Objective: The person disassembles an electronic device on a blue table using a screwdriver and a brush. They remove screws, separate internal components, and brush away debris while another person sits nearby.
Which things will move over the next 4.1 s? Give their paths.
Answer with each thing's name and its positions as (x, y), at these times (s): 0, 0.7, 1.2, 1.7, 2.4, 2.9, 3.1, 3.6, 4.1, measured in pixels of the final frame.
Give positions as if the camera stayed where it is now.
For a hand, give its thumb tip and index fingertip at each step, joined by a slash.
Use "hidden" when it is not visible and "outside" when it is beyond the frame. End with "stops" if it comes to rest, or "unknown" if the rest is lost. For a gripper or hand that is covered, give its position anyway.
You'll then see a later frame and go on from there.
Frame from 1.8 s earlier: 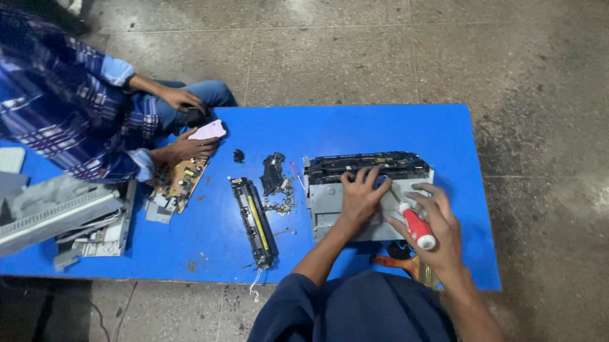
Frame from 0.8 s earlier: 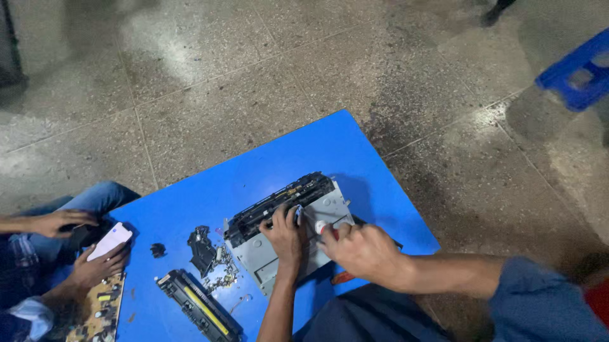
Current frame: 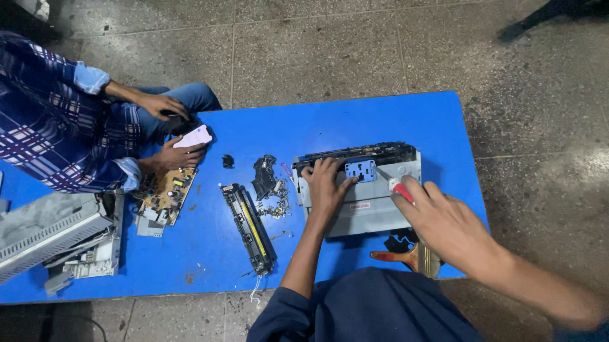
red and white screwdriver: (397, 187) (395, 184) (403, 187) (401, 189) (402, 186) (411, 189) (419, 187) (405, 188) (419, 196)
right hand: (421, 218)/(398, 190) (403, 207)/(399, 182) (409, 201)/(412, 178) (417, 207)/(419, 190) (410, 197)/(417, 186) (424, 209)/(404, 180) (406, 189)/(407, 169) (424, 210)/(403, 185) (409, 201)/(405, 183)

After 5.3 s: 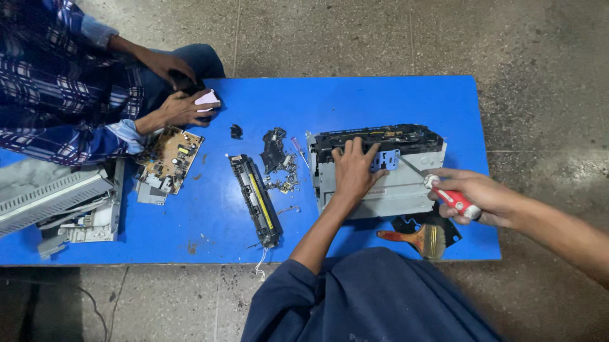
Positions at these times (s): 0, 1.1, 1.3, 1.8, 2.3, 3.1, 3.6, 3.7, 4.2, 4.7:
red and white screwdriver: (442, 190) (411, 171) (401, 184) (426, 194) (415, 202) (431, 203) (411, 184) (401, 168) (382, 152) (378, 144)
gray and black printer chassis: (378, 172) (368, 164) stops
left hand: (386, 175)/(378, 145) (294, 175)/(285, 166) (294, 195)/(291, 188) (292, 194)/(293, 188) (325, 192)/(319, 183) (340, 201)/(337, 193) (340, 163)/(318, 146) (357, 157)/(329, 130) (363, 149)/(347, 129) (359, 143)/(351, 130)
right hand: (436, 184)/(431, 178) (408, 183)/(412, 157) (403, 199)/(406, 178) (426, 203)/(447, 183) (422, 209)/(455, 194) (447, 205)/(483, 196) (410, 193)/(446, 190) (395, 175)/(420, 172) (373, 162)/(381, 151) (369, 150)/(395, 145)

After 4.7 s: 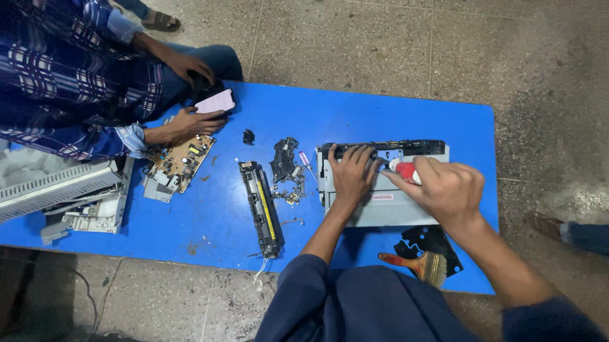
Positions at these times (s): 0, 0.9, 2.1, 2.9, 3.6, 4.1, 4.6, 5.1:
red and white screwdriver: (402, 169) hidden (378, 154) (385, 157) (389, 154) (391, 154) (400, 156) (398, 157)
gray and black printer chassis: (383, 183) (370, 188) (376, 184) (377, 184) (379, 183) (380, 182) (381, 189) (383, 186)
left hand: (378, 162)/(372, 148) (359, 164)/(358, 153) (367, 159)/(365, 149) (386, 172)/(358, 137) (380, 178)/(365, 143) (379, 169)/(365, 151) stops
right hand: (393, 174)/(421, 172) (362, 170)/(367, 165) (381, 162)/(394, 148) (404, 173)/(408, 161) (408, 167)/(416, 154) (410, 168)/(412, 153) (403, 152)/(402, 136) (412, 168)/(417, 166)

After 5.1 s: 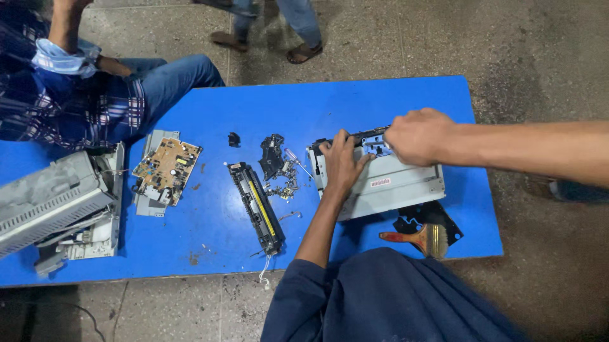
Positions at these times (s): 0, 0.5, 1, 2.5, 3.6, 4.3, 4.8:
red and white screwdriver: (388, 141) (429, 140) (473, 196) (457, 226) (480, 219) (474, 214) (447, 180)
gray and black printer chassis: (378, 173) (374, 176) (390, 180) (394, 155) stops
left hand: (374, 159)/(358, 143) (370, 176)/(354, 137) (381, 197)/(390, 163) (334, 214)/(333, 204) (386, 222)/(388, 215) (380, 213)/(384, 211) (371, 200)/(360, 185)
right hand: (404, 149)/(407, 147) (438, 155)/(433, 129) (464, 203)/(470, 195) (457, 241)/(466, 226) (511, 223)/(534, 207) (494, 216)/(524, 202) (450, 186)/(483, 169)

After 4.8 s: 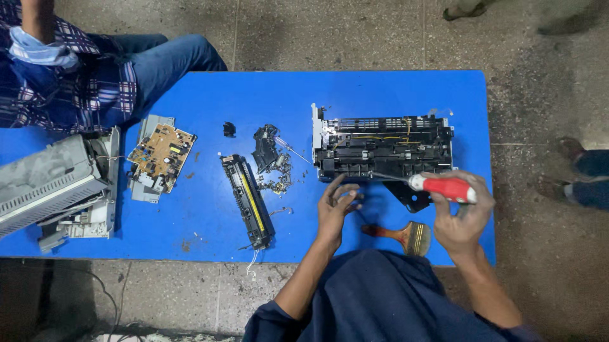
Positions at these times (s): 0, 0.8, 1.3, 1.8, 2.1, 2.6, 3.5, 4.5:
red and white screwdriver: (428, 184) (388, 161) (382, 160) (379, 158) (377, 160) (384, 162) stops
left hand: (354, 193)/(345, 175) (376, 174)/(377, 161) (373, 177)/(370, 163) (368, 172)/(366, 162) (367, 178)/(365, 165) (370, 172)/(369, 166) (374, 172)/(373, 164) (286, 202)/(281, 196)
right hand: (432, 190)/(466, 177) (390, 178)/(381, 148) (379, 165)/(386, 147) (374, 173)/(388, 145) (375, 160)/(399, 155) (377, 180)/(383, 152) (388, 176)/(379, 163) (386, 175)/(384, 157)

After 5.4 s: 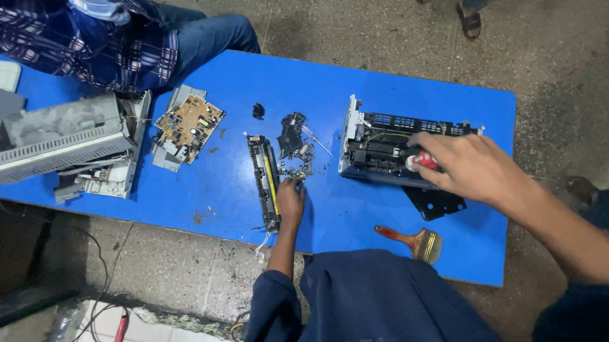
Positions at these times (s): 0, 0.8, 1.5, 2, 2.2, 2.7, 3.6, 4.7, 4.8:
red and white screwdriver: (420, 161) (482, 228) (455, 223) (462, 226) (465, 226) (524, 223) (478, 175) (485, 153) (479, 149)
left hand: (301, 188)/(298, 183) (321, 178)/(321, 171) (357, 191)/(364, 187) (371, 189)/(376, 185) (376, 191)/(381, 185) (404, 201)/(395, 175) (416, 186)/(418, 167) (438, 175)/(441, 167) (434, 177)/(445, 168)
right hand: (417, 169)/(416, 142) (492, 237)/(512, 217) (478, 232)/(493, 229) (483, 236)/(497, 234) (485, 239)/(512, 234) (525, 219)/(590, 232) (466, 180)/(497, 165) (480, 179)/(480, 156) (498, 169)/(480, 158)

